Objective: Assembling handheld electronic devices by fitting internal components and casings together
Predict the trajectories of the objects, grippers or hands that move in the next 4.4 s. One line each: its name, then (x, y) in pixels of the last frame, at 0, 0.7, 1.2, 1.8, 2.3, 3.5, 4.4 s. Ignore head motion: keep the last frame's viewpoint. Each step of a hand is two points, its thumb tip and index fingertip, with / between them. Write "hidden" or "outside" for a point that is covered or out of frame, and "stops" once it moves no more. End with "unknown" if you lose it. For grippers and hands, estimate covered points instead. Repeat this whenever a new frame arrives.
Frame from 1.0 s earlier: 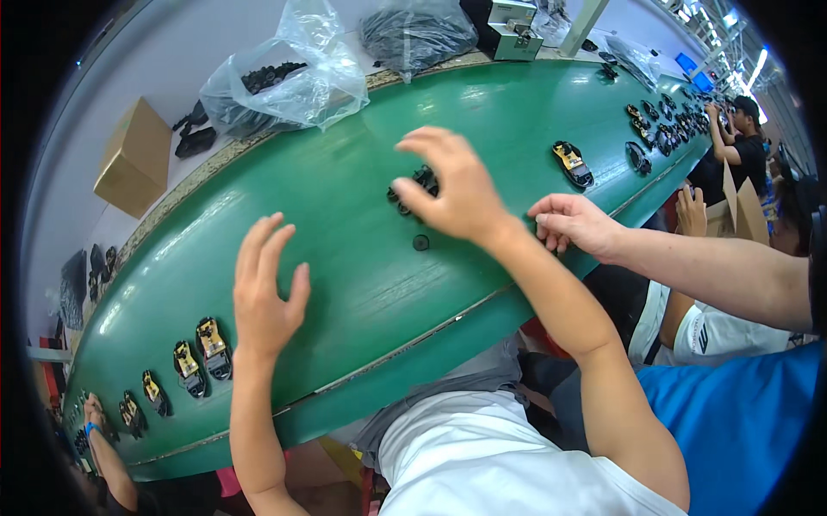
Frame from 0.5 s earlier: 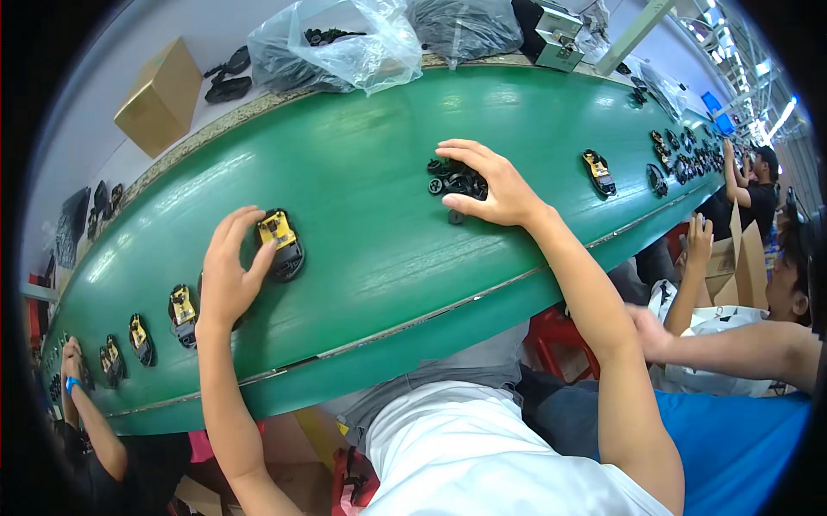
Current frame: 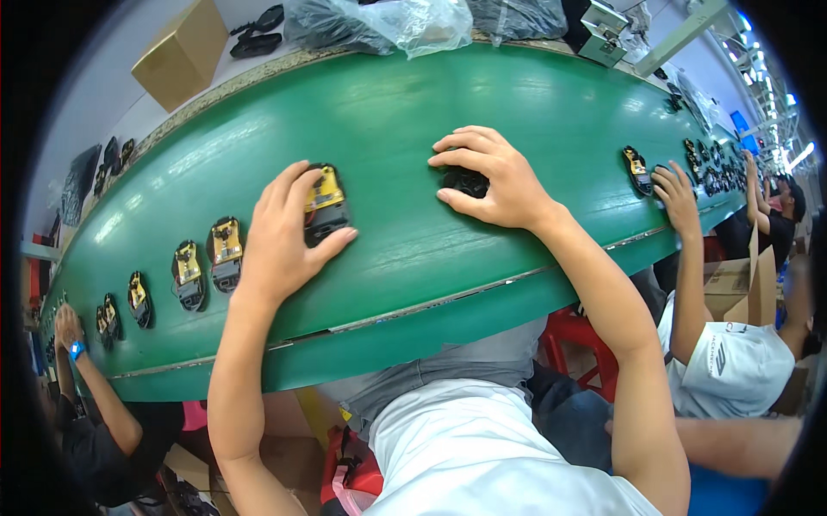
open mouse base with yellow circuit board: (324, 206) (389, 226) (396, 221) (398, 221) (401, 233) (417, 231) (422, 229)
black scroll wheel: hidden (453, 179) (455, 177) (444, 164) (400, 188) (404, 195) (407, 189)
left hand: (343, 233)/(318, 171) (364, 198)/(366, 175) (375, 195)/(373, 179) (379, 195)/(366, 183) (387, 203)/(378, 185) (388, 206)/(383, 194) (396, 203)/(389, 190)
right hand: (446, 197)/(438, 161) (474, 181)/(450, 157) (471, 177)/(447, 164) (448, 179)/(439, 156) (408, 199)/(397, 176) (415, 200)/(411, 181) (427, 195)/(424, 178)

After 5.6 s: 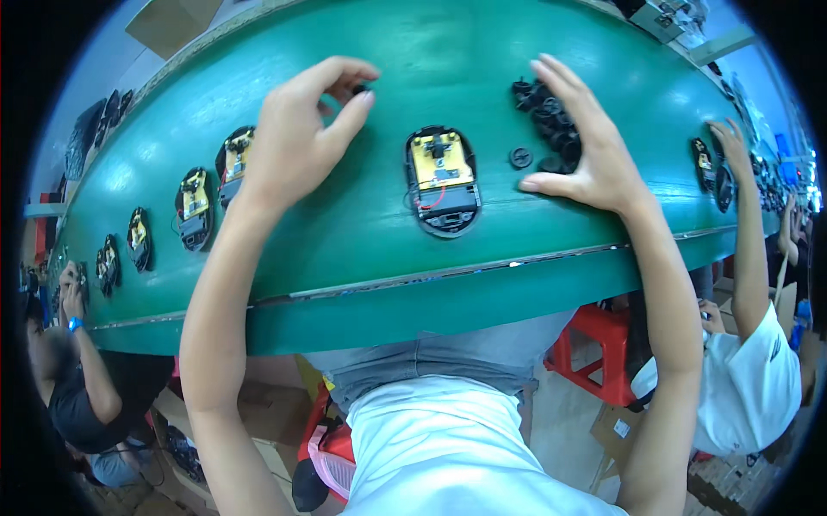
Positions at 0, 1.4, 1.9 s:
pile of black scroll wheels: (550, 123) (359, 83) (353, 87)
left hand: (366, 97)/(370, 75) (378, 118)/(368, 75) (340, 125)/(325, 102)
right hand: (523, 180)/(536, 66) (414, 109)/(385, 73) (432, 141)/(417, 108)

